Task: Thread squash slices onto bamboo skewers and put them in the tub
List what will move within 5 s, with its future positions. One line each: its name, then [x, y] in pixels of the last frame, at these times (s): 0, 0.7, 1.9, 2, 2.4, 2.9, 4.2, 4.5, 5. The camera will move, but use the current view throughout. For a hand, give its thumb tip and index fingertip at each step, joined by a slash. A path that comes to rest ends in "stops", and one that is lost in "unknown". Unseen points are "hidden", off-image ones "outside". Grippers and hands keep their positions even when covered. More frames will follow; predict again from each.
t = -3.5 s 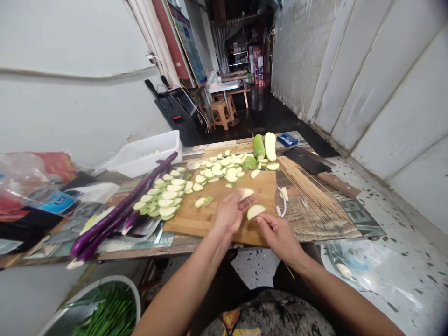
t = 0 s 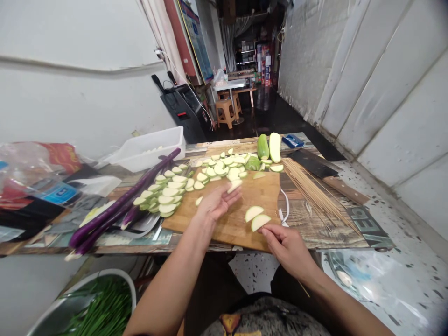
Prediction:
bamboo skewer with squash: [260, 222] [260, 222] [258, 220] [258, 220] [259, 217] [260, 214] [261, 209] [260, 209] [255, 216]
half-moon squash slice: [253, 213] [253, 212] [253, 211] [253, 210] [254, 206] [254, 203] [256, 202] [255, 201] [249, 207]
half-moon squash slice: [234, 186] [238, 188] [242, 187] [242, 187] [247, 191] [252, 194] [251, 194] [250, 193] [243, 200]
small squash slice: [199, 201] [199, 201] [199, 201] [199, 201] [199, 201] [199, 201] [199, 201] [203, 200] [211, 188]
left hand: [231, 185]/[232, 184] [235, 187]/[237, 184] [239, 184]/[240, 185] [239, 184]/[241, 185] [244, 187]/[246, 188] [250, 191]/[255, 191] [206, 185]/[207, 180] [203, 202]/[201, 203] [213, 189]/[212, 185]
right hand: [264, 231]/[261, 242] [264, 229]/[260, 240] [261, 228]/[256, 238] [261, 228]/[257, 238] [261, 225]/[259, 237] [262, 221]/[258, 231] [263, 219]/[257, 220] [263, 219]/[256, 219] [259, 226]/[253, 230]

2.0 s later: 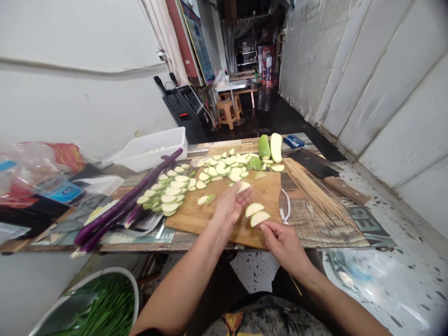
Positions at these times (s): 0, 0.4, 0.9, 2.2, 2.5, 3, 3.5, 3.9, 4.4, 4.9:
bamboo skewer with squash: [260, 218] [261, 215] [261, 213] [262, 208] [261, 208] [257, 214] [250, 224] stops
half-moon squash slice: [254, 209] [255, 205] [256, 202] [257, 201] [256, 200] [251, 206] [243, 216] stops
half-moon squash slice: [244, 187] [248, 190] [253, 194] [252, 193] [252, 193] [245, 199] [237, 208] stops
small squash slice: [203, 200] [203, 200] [203, 200] [203, 200] [205, 199] [213, 188] [221, 187] [222, 186] stops
left hand: [241, 183]/[242, 184] [246, 186]/[247, 187] [252, 190]/[256, 191] [208, 184]/[209, 179] [205, 201]/[203, 202] [215, 189]/[214, 185] [219, 187]/[219, 187] [220, 187]/[220, 187] stops
right hand: [263, 226]/[258, 236] [262, 223]/[261, 236] [263, 219]/[260, 229] [264, 218]/[258, 219] [264, 217]/[258, 218] [260, 224]/[254, 229] [255, 231]/[250, 239] stops

